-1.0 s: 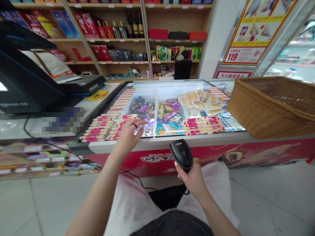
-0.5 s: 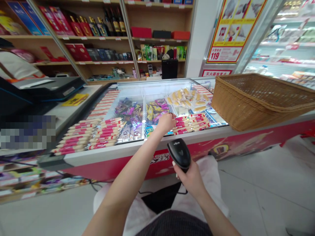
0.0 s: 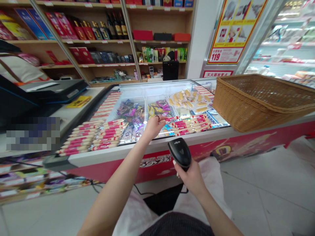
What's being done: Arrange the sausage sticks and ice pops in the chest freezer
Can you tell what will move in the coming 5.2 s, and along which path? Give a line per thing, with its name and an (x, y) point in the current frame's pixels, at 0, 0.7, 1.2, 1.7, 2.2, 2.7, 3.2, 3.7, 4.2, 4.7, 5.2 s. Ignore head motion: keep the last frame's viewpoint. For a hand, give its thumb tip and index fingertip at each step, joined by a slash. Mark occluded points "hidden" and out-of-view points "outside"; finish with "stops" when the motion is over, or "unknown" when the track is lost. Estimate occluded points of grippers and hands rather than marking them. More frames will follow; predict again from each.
black handheld barcode scanner: (180, 152) (174, 150) (173, 156) (172, 156) (180, 155) (180, 153) (172, 150) (174, 153) (172, 156) (179, 155) (180, 155)
red-labelled sausage stick: (168, 119) (158, 125) (119, 129) (110, 128) hidden hidden hidden hidden hidden hidden hidden
red-labelled sausage stick: hidden hidden hidden hidden (178, 122) (168, 123) (160, 128) (151, 126) (109, 128) hidden hidden
left hand: (166, 122)/(167, 120) (155, 128)/(157, 125) (114, 132)/(118, 128) (111, 131)/(115, 129) (173, 123)/(177, 124) (165, 124)/(165, 128) (156, 130)/(159, 128) (143, 129)/(147, 126) (103, 132)/(108, 133) (169, 128)/(173, 127) (172, 124)/(176, 124)
right hand: (174, 163)/(175, 162) (168, 160)/(169, 159) (167, 165)/(169, 166) (166, 166)/(167, 168) (174, 164)/(175, 164) (175, 164)/(176, 165) (169, 160)/(170, 157) (169, 164)/(171, 164) (167, 166)/(169, 167) (174, 165)/(176, 165) (176, 165)/(177, 166)

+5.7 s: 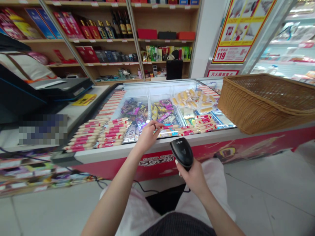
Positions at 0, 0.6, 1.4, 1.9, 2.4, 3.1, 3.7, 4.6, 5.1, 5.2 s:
black handheld barcode scanner: (182, 152) (179, 151) (175, 154) (183, 154) (185, 154) (179, 148) (183, 153) (184, 155) stops
red-labelled sausage stick: (168, 127) (167, 130) (112, 125) hidden hidden hidden hidden hidden hidden hidden
red-labelled sausage stick: hidden hidden hidden (183, 128) (179, 127) (168, 126) (152, 123) hidden hidden hidden
left hand: (161, 128)/(165, 126) (160, 131)/(163, 129) (104, 129)/(110, 128) (167, 129)/(170, 126) (174, 128)/(174, 129) (162, 129)/(165, 126) (144, 127)/(147, 122) (168, 130)/(172, 127) (178, 129)/(179, 130) (177, 129)/(178, 131)
right hand: (177, 162)/(178, 163) (174, 160)/(175, 160) (170, 164)/(171, 165) (177, 163)/(178, 164) (179, 163)/(180, 164) (174, 159)/(175, 158) (176, 162)/(178, 163) (179, 164)/(180, 165) stops

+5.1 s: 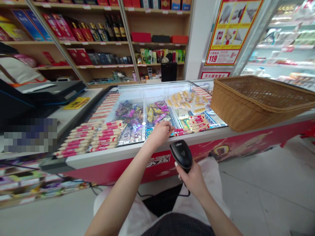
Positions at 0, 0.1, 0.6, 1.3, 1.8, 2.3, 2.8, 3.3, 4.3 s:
black handheld barcode scanner: (182, 155) (181, 155) (175, 152) (177, 151) (173, 157) (174, 156) (184, 154) (176, 152) (175, 156)
red-labelled sausage stick: (179, 130) (177, 131) (161, 131) (161, 131) (110, 124) hidden hidden hidden hidden
red-labelled sausage stick: (182, 133) (182, 133) (182, 133) (182, 133) (182, 133) (182, 133) (183, 133) (160, 130) (124, 122)
left hand: (173, 130)/(174, 131) (171, 130)/(173, 132) (156, 131)/(159, 133) (155, 130)/(159, 131) (103, 125)/(108, 124) (129, 126)/(133, 124) (179, 135)/(180, 132) (154, 130)/(156, 130) (120, 124)/(124, 122)
right hand: (177, 163)/(179, 165) (176, 164)/(177, 165) (170, 162)/(171, 161) (171, 161)/(173, 161) (168, 166)/(169, 168) (170, 165)/(171, 167) (176, 163)/(178, 167) (170, 161)/(172, 163) (168, 165)/(171, 168)

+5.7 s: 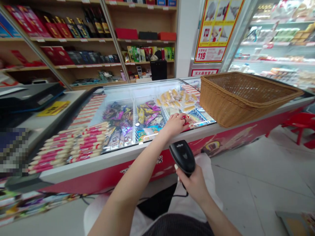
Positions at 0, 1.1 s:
black handheld barcode scanner: (183, 157) (171, 161)
bunch of red-labelled sausage sticks: (187, 122) (156, 131)
left hand: (190, 125)/(191, 121) (147, 127)/(148, 127)
right hand: (176, 167)/(177, 172) (164, 172)/(166, 176)

